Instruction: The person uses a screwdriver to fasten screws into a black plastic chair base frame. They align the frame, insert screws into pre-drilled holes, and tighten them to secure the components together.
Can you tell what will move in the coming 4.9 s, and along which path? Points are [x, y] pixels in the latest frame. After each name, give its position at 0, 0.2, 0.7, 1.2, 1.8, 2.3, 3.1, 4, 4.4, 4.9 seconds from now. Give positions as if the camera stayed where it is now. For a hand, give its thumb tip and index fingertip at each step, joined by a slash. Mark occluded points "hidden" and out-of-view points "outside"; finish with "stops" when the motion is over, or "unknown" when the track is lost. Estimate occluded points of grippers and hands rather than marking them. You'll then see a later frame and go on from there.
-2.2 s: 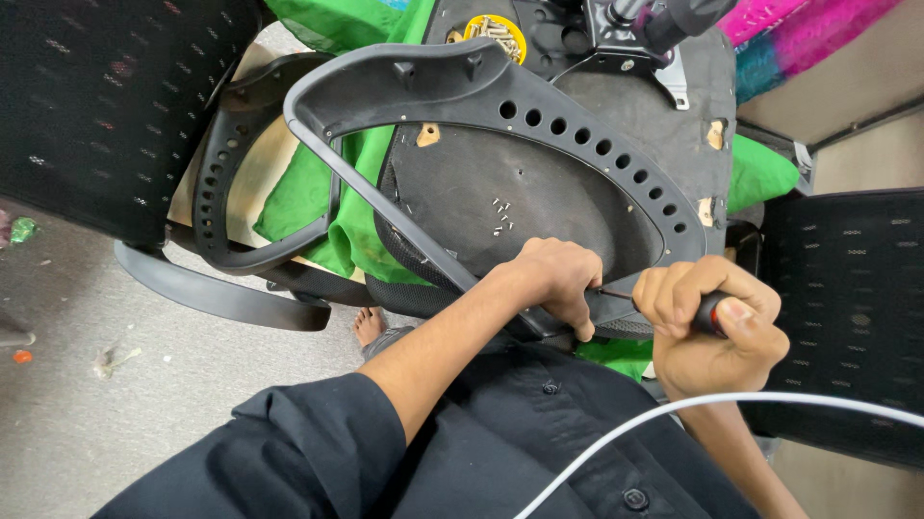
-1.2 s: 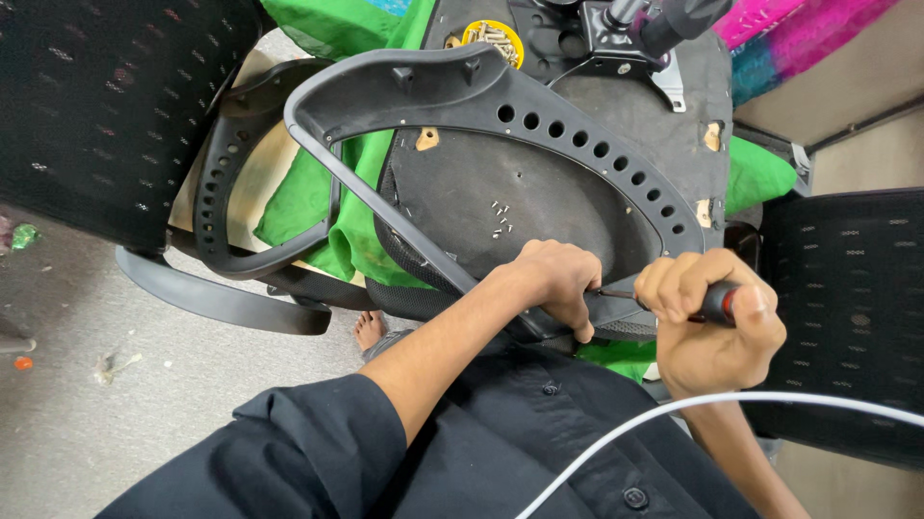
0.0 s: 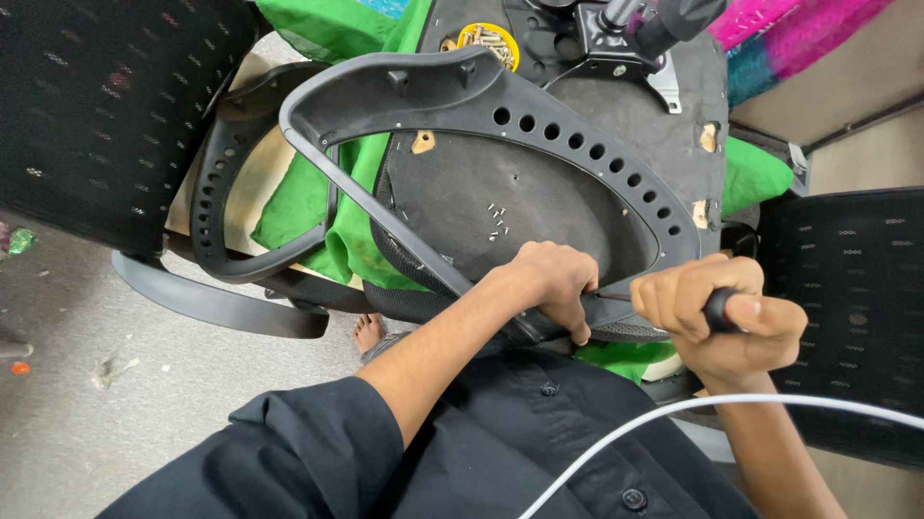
black and red screwdriver: [681, 304] [670, 300] [688, 300] [684, 302] [673, 298] [683, 298] [707, 290] [687, 285] [689, 278] [669, 287]
left hand: [579, 342]/[575, 303] [578, 343]/[583, 294] [578, 340]/[575, 302] [579, 338]/[585, 289] [577, 336]/[585, 283] [578, 332]/[586, 282] [576, 335]/[581, 288] [580, 328]/[582, 296] [582, 303]/[560, 292] [580, 303]/[575, 294]
right hand: [751, 311]/[711, 341] [723, 303]/[683, 323] [784, 283]/[729, 317] [731, 297]/[715, 330] [745, 271]/[711, 300] [803, 290]/[713, 318] [702, 306]/[706, 287] [688, 316]/[660, 273] [685, 310]/[686, 275] [668, 316]/[650, 271]

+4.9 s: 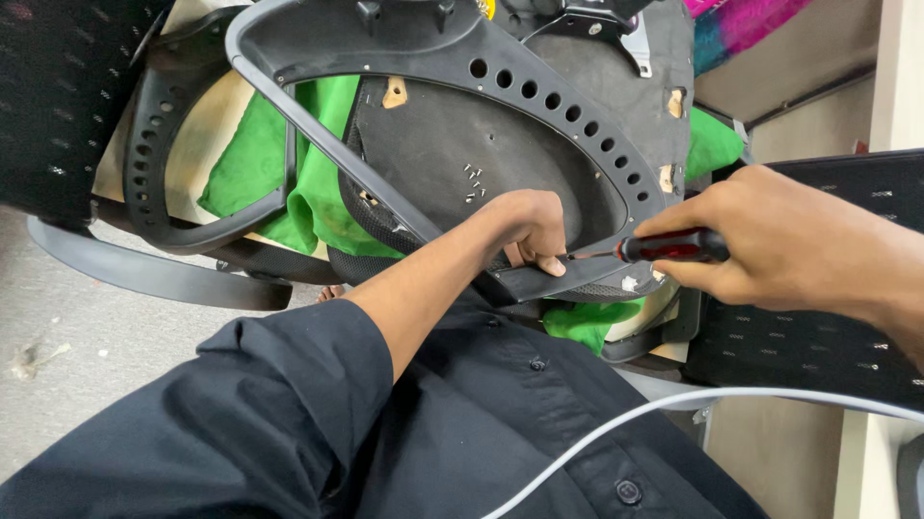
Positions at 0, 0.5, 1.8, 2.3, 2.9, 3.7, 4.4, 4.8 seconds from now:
black and red screwdriver: [658, 248] [659, 257] [672, 88] [652, 73] [626, 74] [634, 75] [623, 72] [631, 83]
left hand: [559, 271]/[552, 263] [562, 266]/[562, 259] [542, 136]/[555, 132] [544, 117]/[561, 127] [545, 118]/[561, 132] [544, 119]/[559, 133] [545, 118]/[561, 141] [544, 121]/[562, 144]
right hand: [658, 276]/[639, 233] [660, 287]/[627, 243] [660, 92]/[673, 74] [640, 83]/[661, 59] [626, 97]/[620, 63] [618, 85]/[628, 57] [630, 94]/[625, 79] [652, 94]/[605, 84]

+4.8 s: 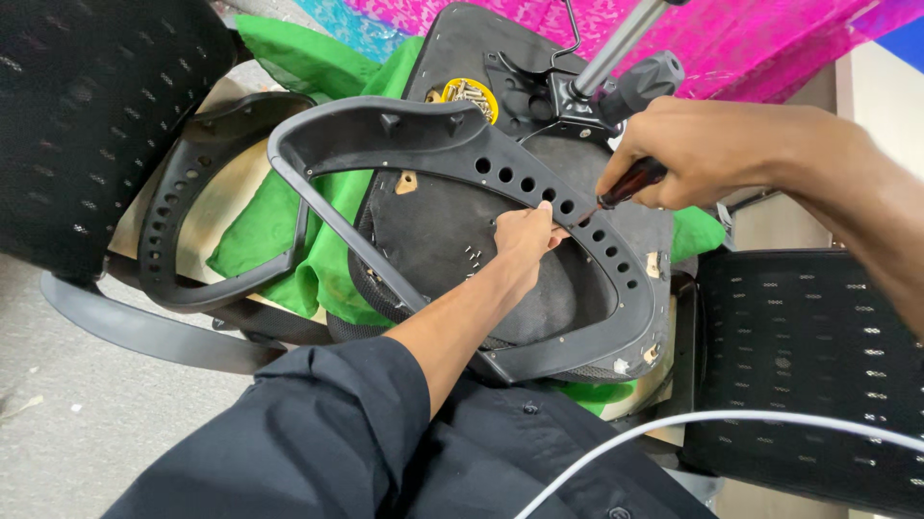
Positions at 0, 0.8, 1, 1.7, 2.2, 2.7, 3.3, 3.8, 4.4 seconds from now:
right hand: [639, 200]/[599, 187] [621, 200]/[599, 111] [623, 164]/[613, 123] [619, 176]/[649, 186] [604, 201]/[608, 174] [649, 196]/[600, 189] [586, 192]/[604, 156] [621, 205]/[608, 185] [652, 190]/[594, 187]

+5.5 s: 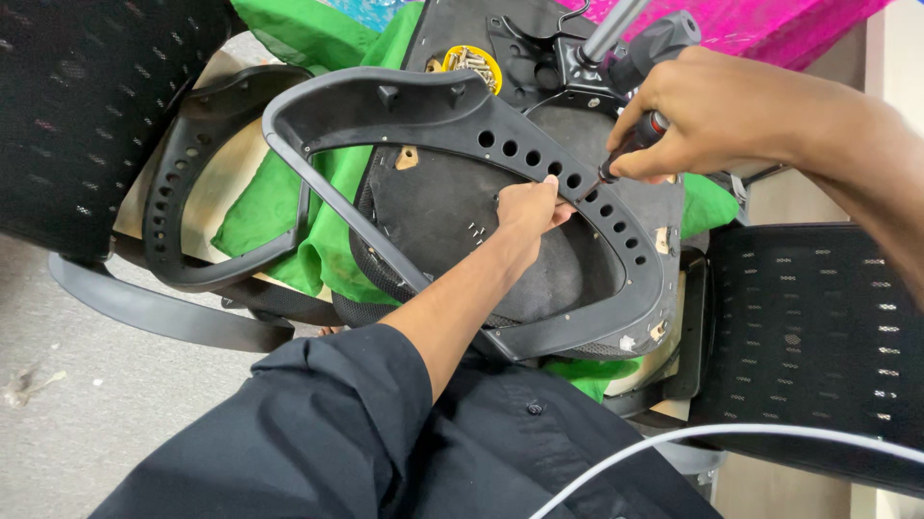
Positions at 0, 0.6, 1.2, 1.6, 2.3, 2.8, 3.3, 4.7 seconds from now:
black and red screwdriver: [622, 157] [626, 167] [636, 162] [633, 157] [627, 169] [638, 167] [632, 156] [639, 161]
right hand: [622, 175]/[622, 152] [681, 164]/[623, 174] [613, 160]/[632, 136] [629, 175]/[634, 146] [642, 190]/[602, 168] [620, 175]/[632, 157] [636, 173]/[638, 150] [635, 147]/[637, 132]

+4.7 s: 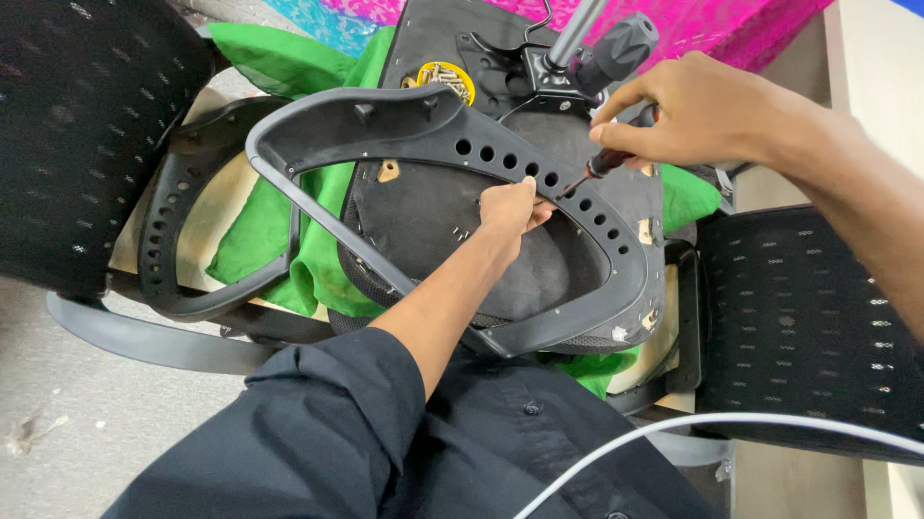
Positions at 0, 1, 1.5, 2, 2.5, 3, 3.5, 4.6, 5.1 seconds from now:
black and red screwdriver: [608, 156] [589, 172] [592, 163] [593, 154] [595, 158] [603, 165] [608, 151] [578, 173] [585, 162]
right hand: [601, 142]/[604, 129] [594, 186]/[575, 174] [579, 126]/[583, 117] [594, 156]/[604, 133] [599, 175]/[578, 152] [637, 174]/[584, 166] [610, 163]/[611, 139] [587, 189]/[559, 174] [590, 187]/[531, 121]

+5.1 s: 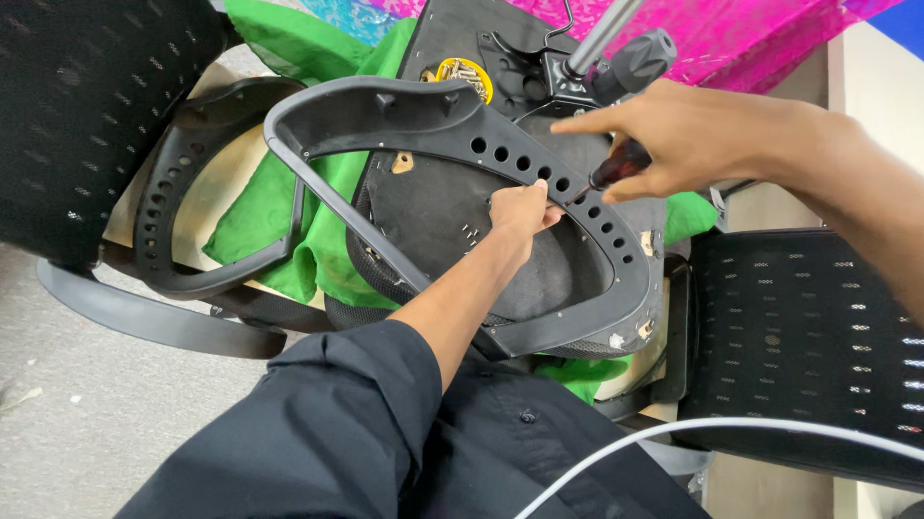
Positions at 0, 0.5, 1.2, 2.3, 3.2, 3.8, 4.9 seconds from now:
black and red screwdriver: [609, 172] [613, 169] [601, 162] [618, 163] [625, 165] stops
right hand: [613, 197]/[558, 126] [618, 166]/[621, 140] [603, 177]/[601, 151] [599, 189]/[605, 148] [639, 194]/[604, 131] [626, 185]/[627, 151] [634, 179]/[621, 153]

